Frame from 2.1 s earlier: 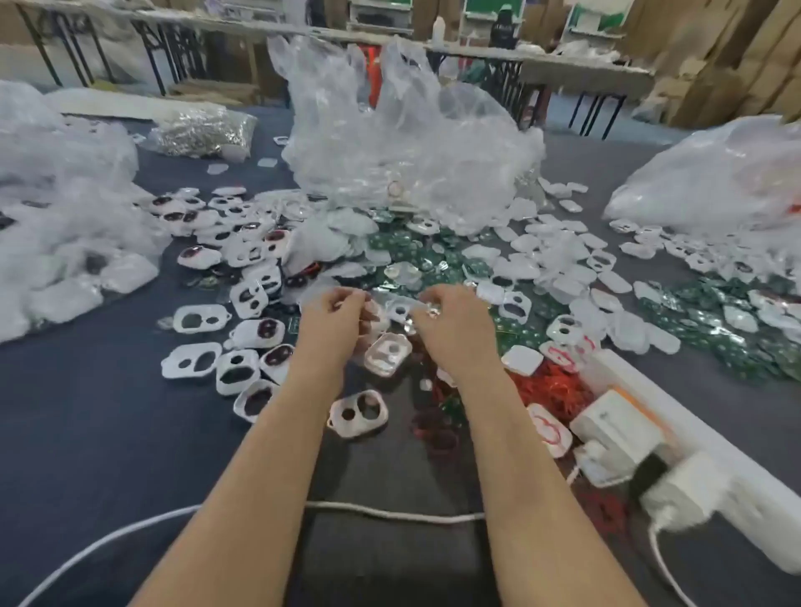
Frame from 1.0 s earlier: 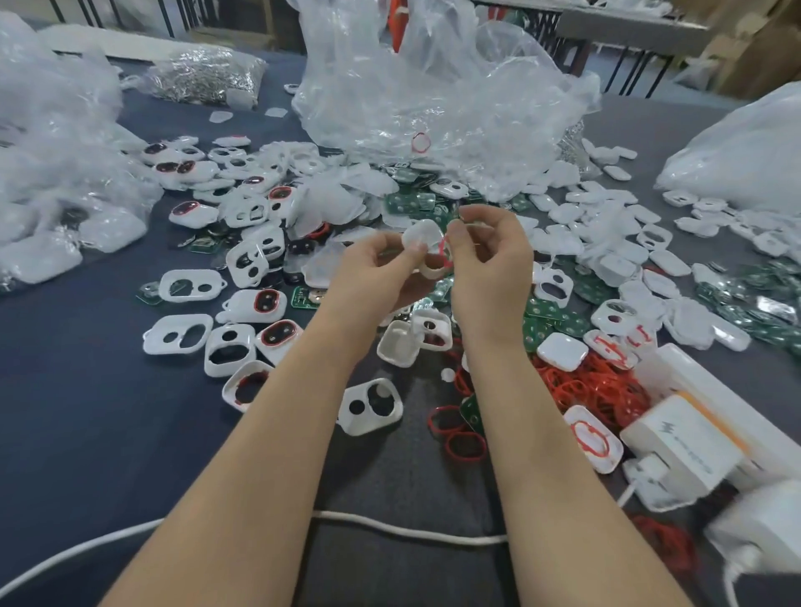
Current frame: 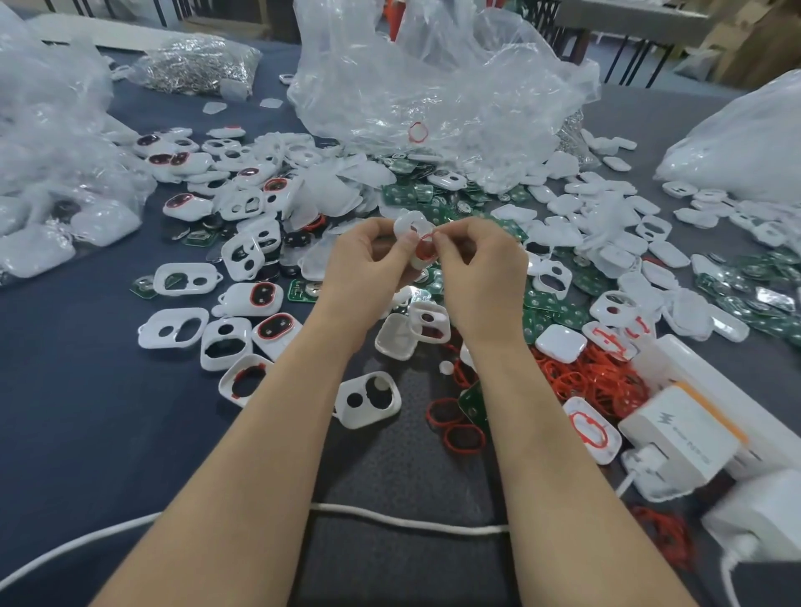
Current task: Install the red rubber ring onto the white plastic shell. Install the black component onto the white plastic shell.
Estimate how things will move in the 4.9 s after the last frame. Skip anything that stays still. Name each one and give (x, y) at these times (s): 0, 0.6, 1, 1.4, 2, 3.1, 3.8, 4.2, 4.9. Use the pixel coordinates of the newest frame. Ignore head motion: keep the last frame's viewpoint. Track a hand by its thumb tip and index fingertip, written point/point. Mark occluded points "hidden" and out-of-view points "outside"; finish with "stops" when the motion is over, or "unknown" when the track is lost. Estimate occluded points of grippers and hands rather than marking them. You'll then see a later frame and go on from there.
white plastic shell: (414, 234) (409, 233) (420, 229) (425, 216) (205, 202) (421, 215) (387, 228) (387, 227) (424, 230)
red rubber ring: (425, 247) (420, 242) (425, 242) (424, 230) hidden hidden hidden hidden hidden
left hand: (417, 231)/(421, 229) (413, 243)/(415, 229) (424, 248)/(427, 226) (416, 233)/(410, 207) (199, 202)/(216, 211) (405, 236)/(413, 226) (373, 222)/(385, 203) (389, 229)/(401, 224) (411, 220)/(425, 210)
right hand: (440, 232)/(433, 231) (429, 238)/(429, 233) (436, 242)/(421, 244) (426, 224)/(434, 233) (294, 246)/(290, 230) (424, 221)/(421, 216) (414, 229)/(408, 217) (423, 220)/(427, 212) (428, 212)/(440, 211)

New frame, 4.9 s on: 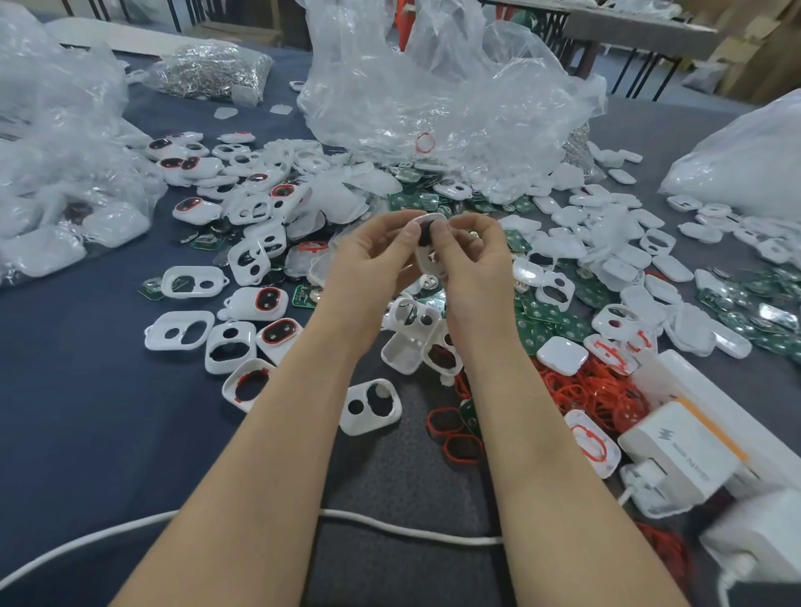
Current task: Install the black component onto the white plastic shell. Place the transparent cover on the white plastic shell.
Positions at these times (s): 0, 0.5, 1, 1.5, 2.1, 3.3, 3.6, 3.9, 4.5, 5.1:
white plastic shell: (428, 240) (418, 237) (384, 224) (444, 227) (395, 231) (399, 227) (406, 228) (413, 230) (417, 235) (340, 226)
black oval component: (425, 233) (433, 226) (440, 220) (447, 214) hidden (398, 222) (406, 223) (412, 224) (417, 229) (338, 221)
left hand: (416, 230)/(429, 221) (406, 244)/(420, 231) (387, 224)/(396, 229) (368, 197)/(409, 207) (391, 224)/(393, 227) (395, 229)/(396, 219) (403, 235)/(407, 221) (414, 251)/(414, 221) (408, 250)/(415, 222) (340, 229)/(332, 214)
right hand: (433, 223)/(444, 222) (425, 236)/(423, 237) (391, 242)/(388, 224) (455, 220)/(440, 220) (416, 249)/(390, 234) (405, 245)/(401, 242) (410, 239)/(419, 237) (420, 240)/(436, 227) (418, 248)/(432, 241) (412, 264)/(420, 258)

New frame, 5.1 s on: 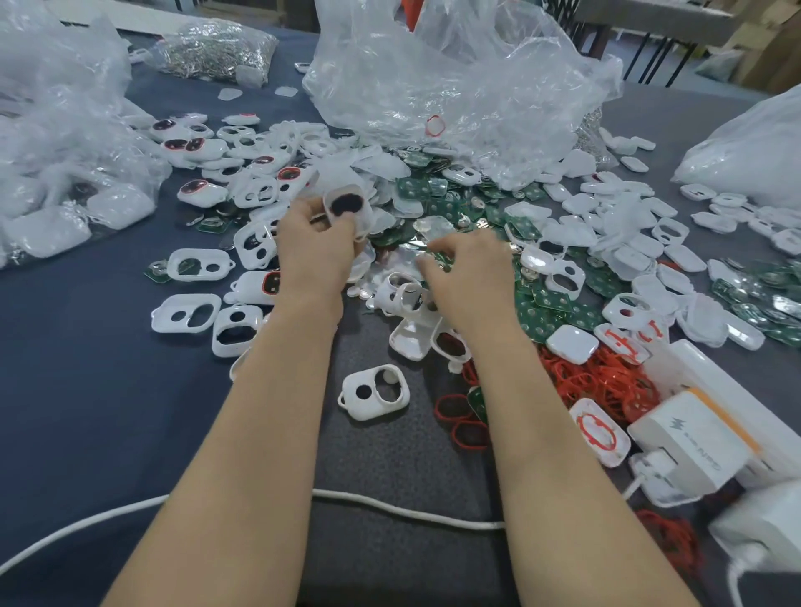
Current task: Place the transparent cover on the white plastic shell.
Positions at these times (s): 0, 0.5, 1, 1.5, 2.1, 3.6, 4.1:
white plastic shell: (348, 209) (391, 229) (403, 232) (409, 227) (414, 232) (428, 244) (417, 241)
black oval component: (347, 204) (389, 223) hidden hidden (412, 228) hidden (414, 232)
transparent cover: hidden (450, 213) (409, 216) (409, 226) (414, 232) (432, 235) (482, 224)
left hand: (348, 213)/(340, 197) (389, 234)/(384, 218) (391, 216)/(403, 219) (396, 220)/(402, 214) (413, 240)/(415, 229) (409, 222)/(433, 236) (414, 232)/(418, 227)
right hand: (421, 250)/(428, 243) (461, 221)/(463, 215) (423, 229)/(421, 221) (440, 220)/(428, 214) (423, 237)/(435, 234) (449, 223)/(447, 222) (500, 219)/(510, 208)

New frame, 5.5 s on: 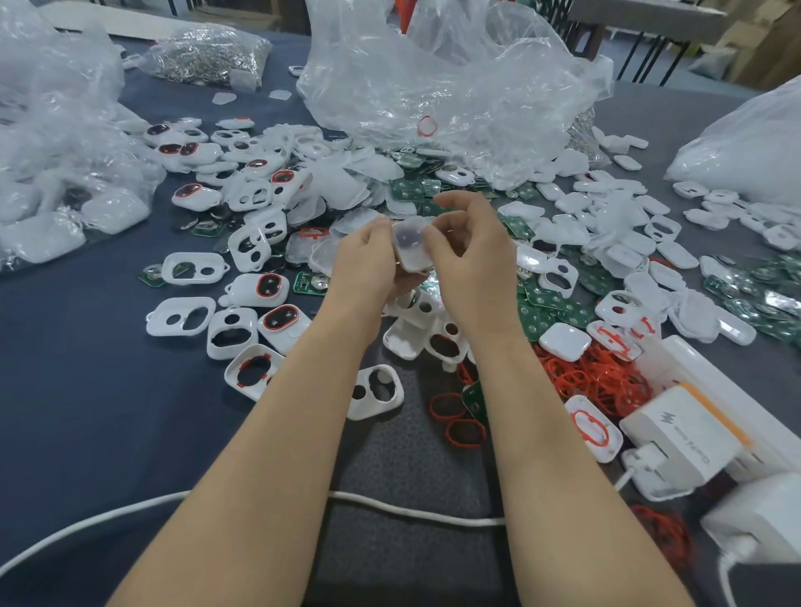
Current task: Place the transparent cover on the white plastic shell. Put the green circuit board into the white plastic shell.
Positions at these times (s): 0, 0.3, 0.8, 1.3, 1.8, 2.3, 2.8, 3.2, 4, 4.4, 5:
left hand: (381, 218)/(411, 233) (397, 219)/(418, 232) (410, 239)/(422, 227) (415, 240)/(413, 214) (417, 243)/(417, 221) (399, 240)/(414, 221) (424, 249)/(409, 227) (430, 239)/(410, 222) (427, 243)/(408, 223) (403, 238)/(387, 219) (406, 236)/(404, 226)
right hand: (426, 225)/(433, 199) (428, 222)/(437, 201) (430, 228)/(431, 224) (425, 231)/(432, 218) (434, 228)/(439, 217) (458, 226)/(446, 214) (431, 232)/(435, 227) (438, 229)/(430, 223) (433, 236)/(422, 229) (516, 260)/(501, 241) (517, 226)/(510, 210)

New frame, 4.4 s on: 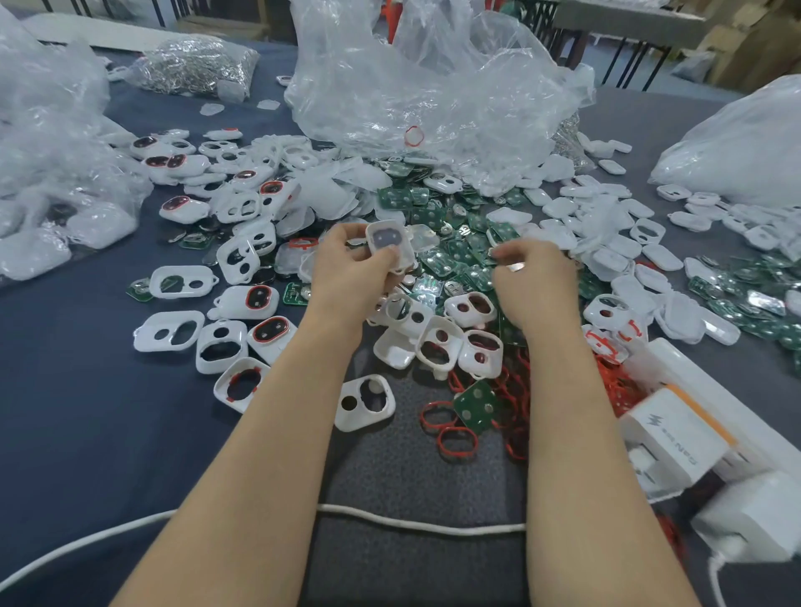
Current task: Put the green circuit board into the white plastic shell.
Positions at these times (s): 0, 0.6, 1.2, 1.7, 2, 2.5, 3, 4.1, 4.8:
white plastic shell: (389, 245) (396, 252) (407, 258) (412, 261) (416, 261) (418, 263) (417, 260) (375, 239) (380, 238)
transparent cover: (389, 244) (396, 251) (407, 256) (406, 263) hidden hidden hidden hidden hidden
green circuit board: hidden (485, 240) (441, 228) (422, 251) (418, 256) (419, 259) (417, 258) (372, 235) (379, 236)
white back cover: (394, 348) (394, 348) (394, 348) (394, 348) (394, 348) (394, 348) (394, 348) (394, 348) (443, 252)
left hand: (392, 248)/(376, 229) (395, 245)/(393, 236) (390, 230)/(406, 236) (386, 230)/(413, 235) (390, 227)/(419, 235) (409, 234)/(424, 236) (417, 256)/(424, 236) (378, 240)/(373, 215) (385, 241)/(380, 215)
right hand: (505, 267)/(490, 248) (504, 233)/(497, 218) (444, 230)/(442, 203) (431, 243)/(417, 229) (430, 246)/(413, 233) (424, 243)/(407, 226) (424, 244)/(414, 223) (398, 283)/(400, 278) (463, 223)/(445, 248)

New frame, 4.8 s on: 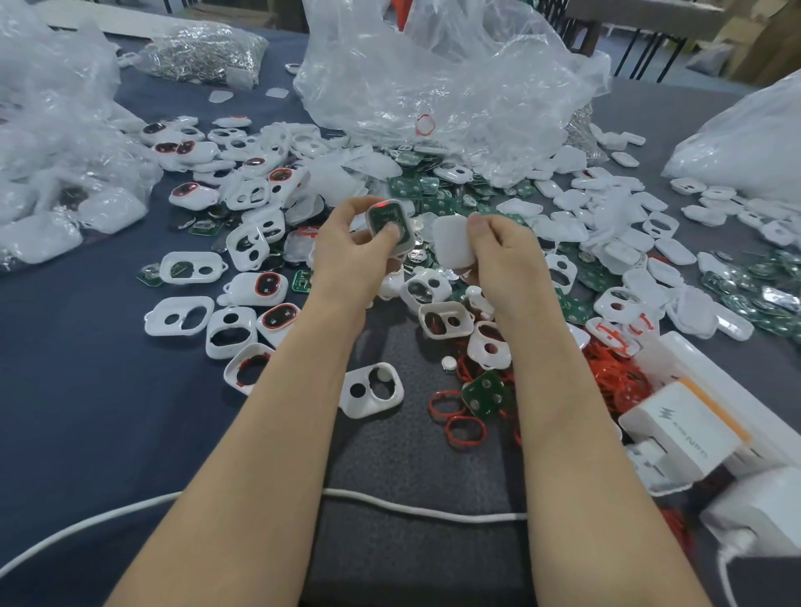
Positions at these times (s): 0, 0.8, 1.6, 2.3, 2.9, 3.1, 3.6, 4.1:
white plastic shell: (390, 227) (410, 239) (402, 229) (397, 230) stops
green circuit board: (389, 224) (408, 233) (400, 225) (396, 226) (391, 224) hidden hidden hidden
white back cover: (453, 242) (437, 239) (455, 219) (431, 215) (413, 217) (405, 216) (399, 219) (395, 221)
left hand: (394, 230)/(390, 203) (412, 237)/(416, 216) (406, 224)/(402, 207) (402, 227)/(394, 208) (378, 223)/(397, 206) (382, 223)/(404, 206) (382, 214)/(396, 208) (391, 220)/(394, 207)
right hand: (474, 212)/(455, 238) (448, 233)/(450, 210) (454, 209)/(462, 206) (428, 217)/(436, 206) (410, 232)/(418, 202) (402, 231)/(413, 206) (398, 234)/(407, 218) (406, 232)/(405, 210)

